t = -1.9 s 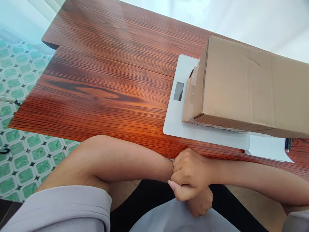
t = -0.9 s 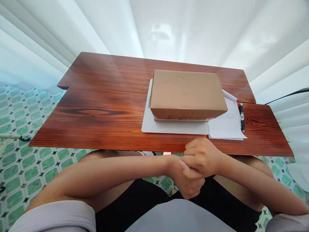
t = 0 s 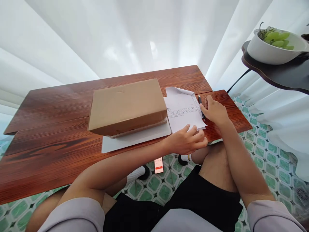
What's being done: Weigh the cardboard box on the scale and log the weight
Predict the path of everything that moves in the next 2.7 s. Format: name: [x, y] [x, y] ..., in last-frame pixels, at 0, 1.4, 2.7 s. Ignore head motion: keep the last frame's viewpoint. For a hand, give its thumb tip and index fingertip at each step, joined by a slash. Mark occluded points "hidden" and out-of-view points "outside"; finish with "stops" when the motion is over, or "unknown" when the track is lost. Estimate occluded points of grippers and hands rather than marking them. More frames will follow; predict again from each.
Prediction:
right hand: [201, 105]/[205, 105] [183, 109]/[190, 113] [187, 109]/[191, 114]

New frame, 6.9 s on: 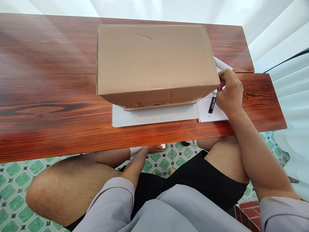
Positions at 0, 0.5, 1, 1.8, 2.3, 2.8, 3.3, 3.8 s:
black and silver pen: [214, 97] [214, 98] [219, 94] [243, 86] [222, 96] [219, 99] [213, 102] [213, 102]
right hand: [217, 84]/[213, 81] [218, 85]/[215, 82] [219, 83]/[214, 80] [230, 76]/[227, 74] [223, 87]/[214, 84] [221, 89]/[214, 86] [224, 88]/[218, 84] [240, 73]/[226, 57]

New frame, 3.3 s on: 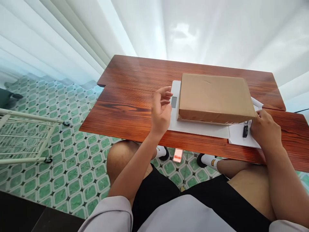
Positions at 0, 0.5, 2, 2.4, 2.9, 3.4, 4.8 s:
brown cardboard box: [215, 99] [215, 99] [152, 78] [131, 83] [131, 88] [133, 90] [132, 93]
left hand: [170, 105]/[171, 90] [181, 103]/[178, 88] [109, 83]/[114, 67] [89, 81]/[95, 74] [101, 88]/[97, 79] [104, 91]/[100, 81] [109, 101]/[96, 84]
right hand: [253, 118]/[246, 114] [271, 111]/[259, 97] [190, 92]/[188, 85] [164, 91]/[163, 85] [160, 94]/[159, 89] [160, 96]/[161, 91] [153, 101]/[156, 92]

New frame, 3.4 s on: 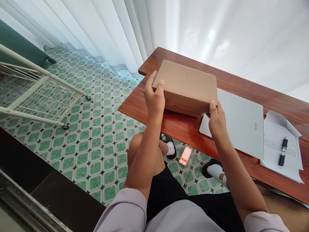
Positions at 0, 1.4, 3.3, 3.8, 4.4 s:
left hand: [160, 81]/[158, 71] [159, 91]/[152, 72] [153, 86]/[152, 75] [154, 83]/[150, 68] [158, 86]/[159, 82]

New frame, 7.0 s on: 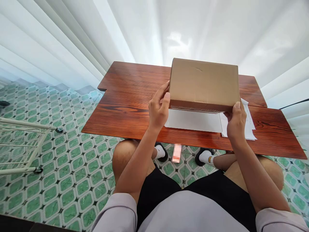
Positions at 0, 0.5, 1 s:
brown cardboard box: [204, 85] [210, 93] [208, 98]
left hand: [168, 92]/[173, 82] [179, 96]/[179, 90] [178, 98]/[179, 93]
right hand: [239, 102]/[231, 93] [243, 106]/[233, 98] [241, 107]/[229, 102]

